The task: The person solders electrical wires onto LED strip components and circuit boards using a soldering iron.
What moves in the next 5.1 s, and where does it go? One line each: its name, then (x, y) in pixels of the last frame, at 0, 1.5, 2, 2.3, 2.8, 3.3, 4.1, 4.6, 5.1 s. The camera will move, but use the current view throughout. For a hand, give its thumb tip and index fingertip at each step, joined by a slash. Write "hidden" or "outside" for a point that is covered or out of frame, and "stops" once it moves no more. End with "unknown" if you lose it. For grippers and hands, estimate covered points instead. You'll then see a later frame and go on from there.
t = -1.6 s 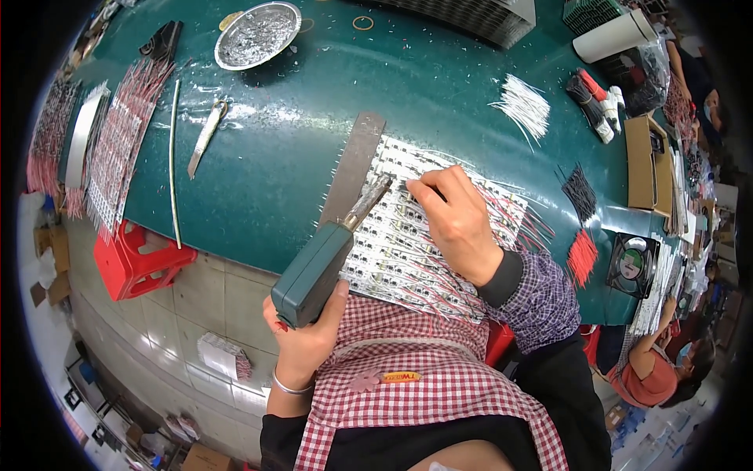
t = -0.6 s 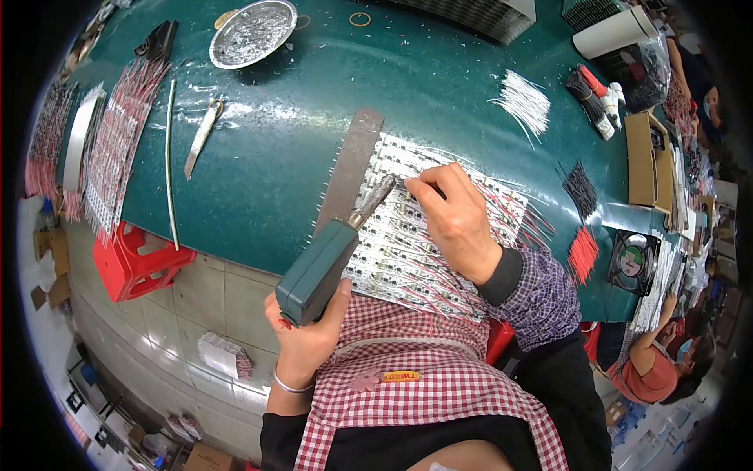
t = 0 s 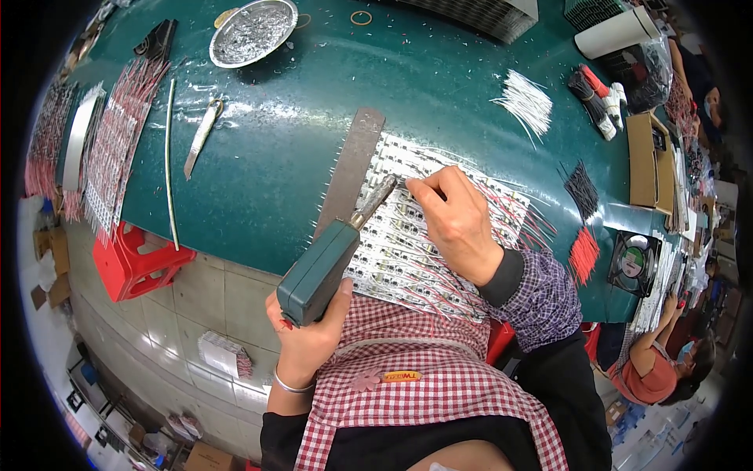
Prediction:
dark green soldering gun: (329, 257) (326, 272) (313, 278) (308, 283) (319, 287) (320, 287) (311, 296) (319, 299) (319, 299)
small bunch of black wires: (424, 185) (419, 196) (420, 197) (415, 207) (414, 210) (413, 210) (408, 224) stops
left hand: (347, 286)/(336, 279) (343, 299)/(326, 290) (336, 303)/(324, 292) (332, 307)/(320, 294) (337, 312)/(325, 301) (339, 314)/(329, 306) (333, 321)/(321, 312) stops
right hand: (427, 202)/(414, 183) (425, 212)/(413, 196) (423, 212)/(413, 196) (426, 222)/(412, 208) (421, 219)/(404, 209) (419, 226)/(405, 209) (417, 231)/(403, 225) (417, 231)/(400, 222) unknown

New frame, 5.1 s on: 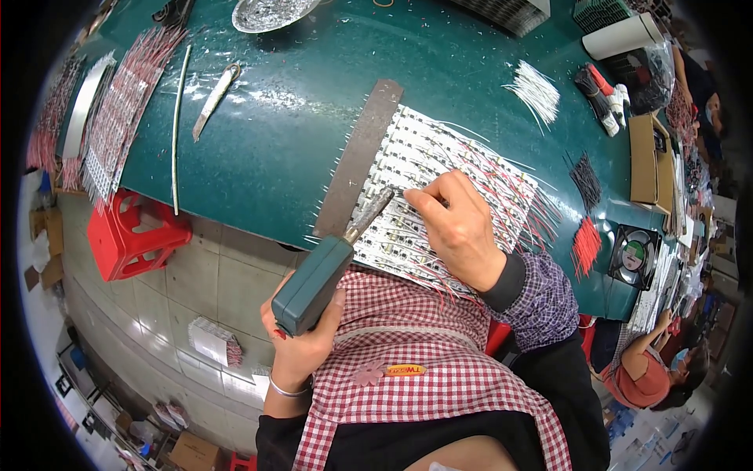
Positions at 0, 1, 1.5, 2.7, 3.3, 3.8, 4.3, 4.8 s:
dark green soldering gun: (324, 271) (320, 273) (323, 271) (254, 237) (312, 286) (317, 283) (299, 288) (301, 293)
small bunch of black wires: (419, 196) (419, 196) (420, 196) (441, 208) (411, 211) (411, 213) (428, 218) (405, 224)
left hand: (337, 297)/(328, 285) (339, 300)/(329, 293) (341, 299)/(331, 289) (288, 263)/(267, 237) (329, 309)/(316, 295) (333, 307)/(322, 295) (322, 311)/(309, 298) (320, 315)/(308, 302)

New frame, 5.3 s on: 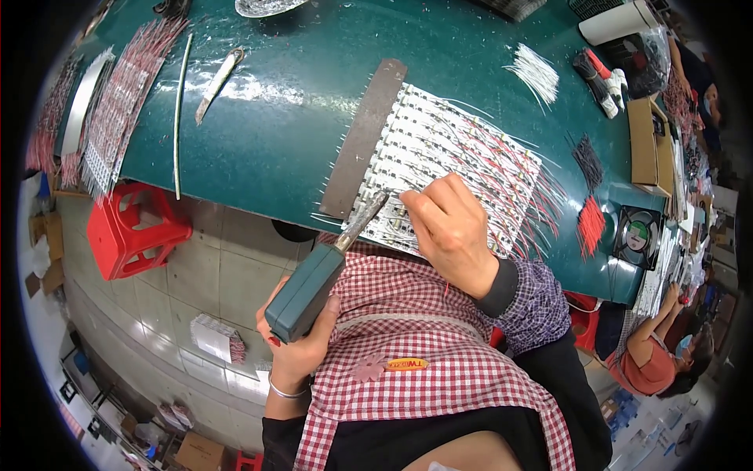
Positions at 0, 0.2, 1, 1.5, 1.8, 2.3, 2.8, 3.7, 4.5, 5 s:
dark green soldering gun: (315, 278) (318, 278) (310, 279) (318, 278) (309, 280) (299, 285) (308, 291) (304, 294) (301, 290) (317, 279)
small bunch of black wires: (408, 200) (408, 200) (408, 204) (407, 204) (407, 205) (448, 225) (402, 219) (402, 216) (407, 204) (405, 199)
left hand: (333, 302)/(320, 289) (335, 302)/(322, 290) (330, 303)/(317, 289) (334, 302)/(323, 288) (329, 302)/(318, 292) (324, 307)/(311, 296) (325, 312)/(311, 297) (323, 315)/(311, 298) (321, 312)/(309, 298) (334, 301)/(320, 288)
right hand: (417, 206)/(410, 198) (417, 206)/(410, 198) (420, 205)/(412, 199) (422, 208)/(412, 200) (421, 208)/(412, 200) (462, 230)/(453, 222) (416, 219)/(409, 214) (416, 223)/(408, 214) (417, 208)/(414, 203) (413, 205)/(409, 198)

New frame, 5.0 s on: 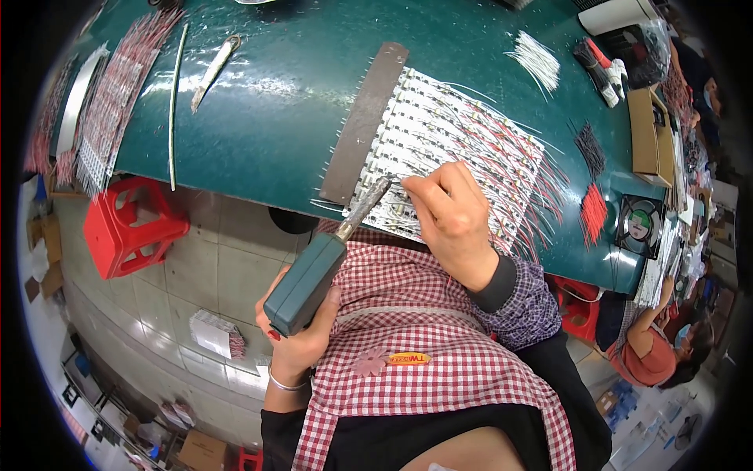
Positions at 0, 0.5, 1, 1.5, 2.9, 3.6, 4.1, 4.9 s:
dark green soldering gun: (316, 268) (321, 268) (100, 183) (258, 192) (297, 273) (295, 294) (306, 290) (299, 292)
small bunch of black wires: (407, 185) (408, 183) (407, 185) (406, 188) (408, 188) (401, 217) (399, 211) (409, 214)
left hand: (334, 291)/(320, 278) (328, 289)/(316, 278) (157, 184)/(135, 164) (291, 227)/(266, 193) (321, 297)/(305, 283) (317, 314)/(303, 294) (325, 313)/(312, 299) (317, 311)/(308, 293)
right hand: (415, 191)/(411, 183) (417, 191)/(412, 183) (423, 194)/(412, 185) (422, 196)/(413, 185) (418, 193)/(414, 185) (409, 217)/(411, 216) (407, 216)/(407, 214) (421, 218)/(418, 216)

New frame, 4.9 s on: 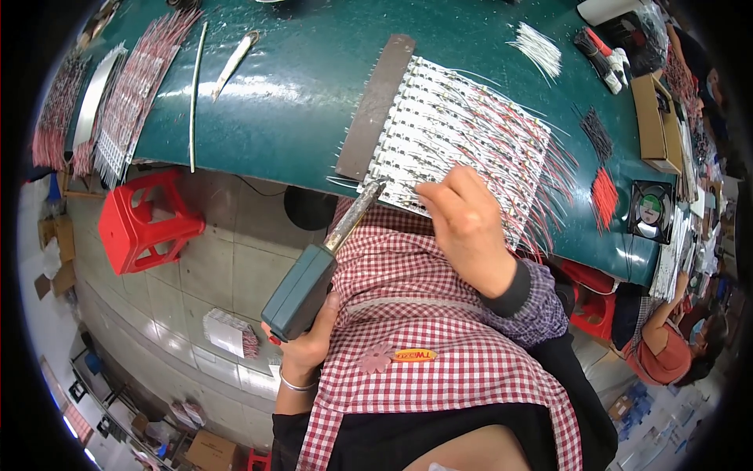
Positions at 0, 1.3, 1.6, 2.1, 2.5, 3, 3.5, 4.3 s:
dark green soldering gun: (309, 277) (318, 284) (313, 286) (321, 282) (315, 284) (295, 278) (264, 264) (258, 198)
small bunch of black wires: (420, 193) (402, 204) (402, 205) (399, 203) (399, 202) hidden hidden hidden
left hand: (328, 296)/(319, 278) (337, 306)/(325, 293) (330, 302)/(325, 300) (336, 304)/(324, 291) (332, 301)/(327, 294) (315, 296)/(303, 279) (295, 280)/(277, 260) (289, 222)/(268, 194)
right hand: (432, 198)/(430, 194) (414, 207)/(414, 204) (420, 211)/(420, 214) (415, 205)/(418, 208) (411, 200)/(413, 201) (424, 214)/(418, 202) (419, 228)/(408, 201) (599, 202)/(604, 198)

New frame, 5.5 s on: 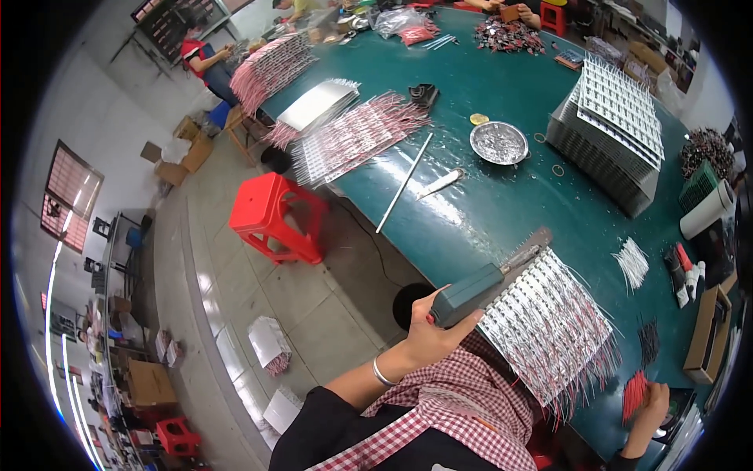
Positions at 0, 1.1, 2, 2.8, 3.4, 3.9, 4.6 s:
dark green soldering gun: (478, 286) (468, 256) (502, 281) (488, 278) (488, 288) (491, 287) (474, 293)
small bunch of red wires: (641, 392) (575, 267) (555, 273) (556, 273) (550, 280) (550, 280) (544, 286)
left hand: (478, 314)/(475, 296) (474, 289)/(469, 257) (501, 299)/(497, 289) (493, 301)/(486, 291) (489, 311)/(483, 301) (491, 309)/(487, 298) (477, 315)/(470, 303)
right hand: (650, 392)/(651, 388) (584, 280)/(579, 268) (564, 290)/(561, 271) (562, 287)/(563, 273) (557, 297)/(558, 281) (556, 294)/(557, 280) (552, 303)/(552, 286)

